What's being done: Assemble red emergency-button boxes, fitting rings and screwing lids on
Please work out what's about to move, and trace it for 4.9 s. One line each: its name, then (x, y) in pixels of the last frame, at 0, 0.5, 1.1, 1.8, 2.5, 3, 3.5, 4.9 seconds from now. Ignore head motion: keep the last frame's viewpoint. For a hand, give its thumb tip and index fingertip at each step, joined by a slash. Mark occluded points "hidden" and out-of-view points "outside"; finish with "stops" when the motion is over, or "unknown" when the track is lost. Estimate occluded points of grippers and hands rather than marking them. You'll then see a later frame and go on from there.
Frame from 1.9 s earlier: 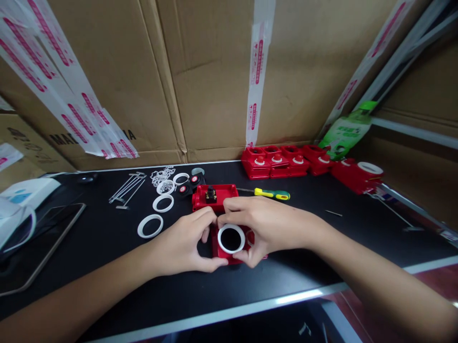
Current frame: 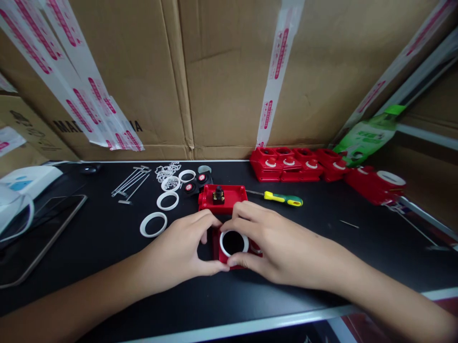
red box lid with round opening and button: (241, 248) (243, 245) (240, 248) (240, 254) (238, 251) (242, 258) (241, 257) (235, 251)
right hand: (229, 262)/(223, 238) (239, 263)/(221, 236) (230, 265)/(220, 239) (237, 265)/(215, 243) (223, 262)/(227, 241) (239, 272)/(220, 243) (232, 276)/(219, 244) (224, 277)/(214, 245)

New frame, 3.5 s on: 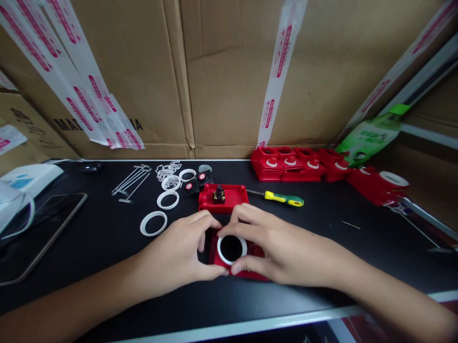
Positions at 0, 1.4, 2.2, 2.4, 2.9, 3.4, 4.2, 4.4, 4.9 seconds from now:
red box lid with round opening and button: (241, 256) (235, 251) (241, 244) (242, 239) (240, 273) (230, 261) (240, 261) (242, 263) (238, 262)
white plastic ring: (232, 248) (227, 247) (230, 230) (233, 224) (239, 254) (230, 249) (241, 262) (242, 263) (241, 258)
left hand: (228, 269)/(220, 240) (228, 272)/(212, 242) (231, 256)/(223, 227) (230, 250)/(223, 224) (224, 282)/(230, 237) (228, 276)/(221, 232) (236, 291)/(234, 241) stops
right hand: (232, 276)/(219, 243) (224, 276)/(214, 245) (231, 271)/(221, 230) (232, 252)/(225, 232) (245, 302)/(218, 247) (236, 273)/(214, 238) (219, 261)/(221, 238) (219, 269)/(221, 248) (223, 293)/(217, 247)

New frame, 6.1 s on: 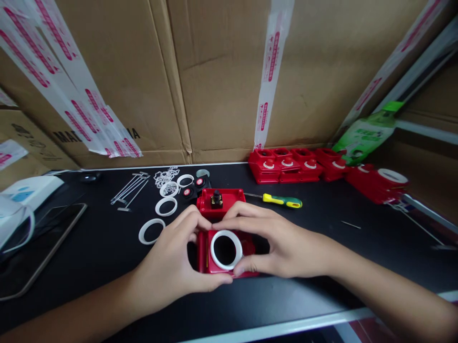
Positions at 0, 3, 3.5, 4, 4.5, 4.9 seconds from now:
black square module with red sticker: (188, 192) (188, 192) (198, 183) (210, 171) (213, 203) (215, 208)
left hand: (228, 275)/(213, 237) (221, 278)/(215, 256) (222, 276)/(212, 262) (198, 221)/(204, 223) (200, 221)/(207, 222) (201, 221)/(205, 228)
right hand: (235, 284)/(212, 236) (213, 189)/(204, 188) (185, 198)/(187, 192) (203, 169)/(205, 170) (217, 200)/(217, 201) (217, 203)/(224, 211)

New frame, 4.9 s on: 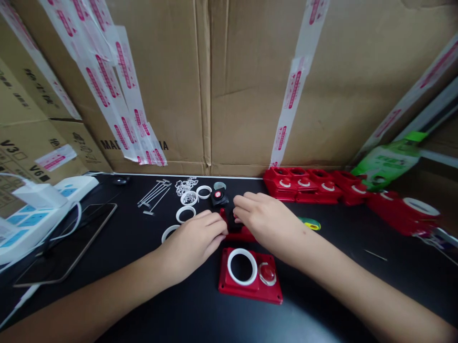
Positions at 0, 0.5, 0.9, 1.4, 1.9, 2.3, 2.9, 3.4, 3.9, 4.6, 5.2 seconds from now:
red box lid with round opening and button: (250, 274) (250, 274) (250, 274) (250, 274) (250, 274) (250, 274) (250, 274) (250, 274) (252, 276) (253, 287) (249, 213)
white plastic ring: (242, 267) (242, 267) (242, 267) (242, 267) (242, 267) (242, 267) (242, 267) (242, 267) (243, 267) (244, 285) (248, 205)
clear round disc: (220, 187) (220, 187) (220, 187) (219, 184) (232, 177) (245, 200) (238, 214) (238, 215) (237, 214) (237, 214) hidden
left hand: (221, 232)/(225, 239) (218, 236)/(223, 240) (217, 237)/(220, 236) (218, 234)/(219, 231) (227, 233)/(224, 210) (235, 233)/(231, 206) (227, 225)/(229, 206) (227, 225)/(230, 206) (237, 276)/(244, 264) (246, 309)/(242, 308) (209, 211)/(215, 196)
right hand: (237, 216)/(243, 225) (226, 194)/(237, 200) (224, 188)/(219, 181) (221, 190)/(217, 184) (229, 178)/(227, 171) (246, 209)/(242, 194) (242, 223)/(237, 215) (242, 222)/(239, 204) (271, 276)/(268, 262) (279, 302)/(263, 274) (265, 238)/(255, 200)

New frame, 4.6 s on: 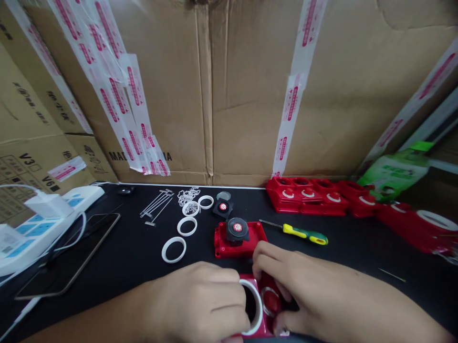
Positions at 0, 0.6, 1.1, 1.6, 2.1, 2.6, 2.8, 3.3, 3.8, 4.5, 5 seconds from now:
red box lid with round opening and button: (256, 309) (251, 226) (245, 228) (245, 231) (246, 232) (247, 235) (248, 235) (243, 239) stops
white plastic ring: (245, 306) (249, 218) (241, 217) (240, 221) (240, 222) (241, 226) (242, 226) (237, 230) stops
left hand: (247, 335)/(243, 333) (210, 224)/(215, 208) (226, 243)/(226, 206) (225, 244)/(226, 208) (225, 246)/(228, 208) (229, 246)/(238, 228) (229, 247)/(239, 229) (230, 255)/(230, 207) (217, 237)/(220, 200) (189, 206)/(192, 208) (189, 201)/(188, 206)
right hand: (285, 327)/(266, 294) (266, 254)/(256, 213) (260, 246)/(250, 217) (258, 248)/(249, 219) (258, 251)/(249, 222) (258, 253)/(249, 224) (258, 253)/(248, 225) (272, 257)/(253, 215) (283, 240)/(265, 219) (273, 239)/(252, 229) (270, 238)/(252, 227)

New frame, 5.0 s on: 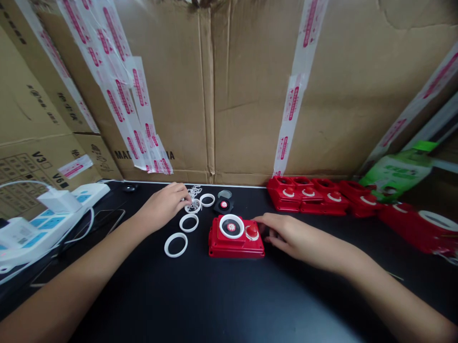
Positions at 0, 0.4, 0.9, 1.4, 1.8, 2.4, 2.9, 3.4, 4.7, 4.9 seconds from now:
small silver screw: hidden (227, 242) (250, 247) (258, 217) (260, 219) (259, 218) (258, 218) (254, 221) stops
left hand: (191, 198)/(190, 203) (222, 236)/(222, 238) (224, 252)/(231, 250) (223, 251)/(225, 211) (223, 249)/(225, 211) (224, 249)/(227, 215) (225, 250)/(228, 216) (225, 250)/(227, 216) (224, 251)/(226, 212) (224, 252)/(226, 212)
right hand: (269, 235)/(251, 224) (261, 255)/(253, 244) (257, 245)/(252, 253) (269, 218)/(257, 218) (265, 219)/(261, 220) (264, 215)/(261, 216) (263, 215)/(259, 216) (259, 219)/(255, 220) (266, 215)/(258, 216) (283, 217)/(283, 216)

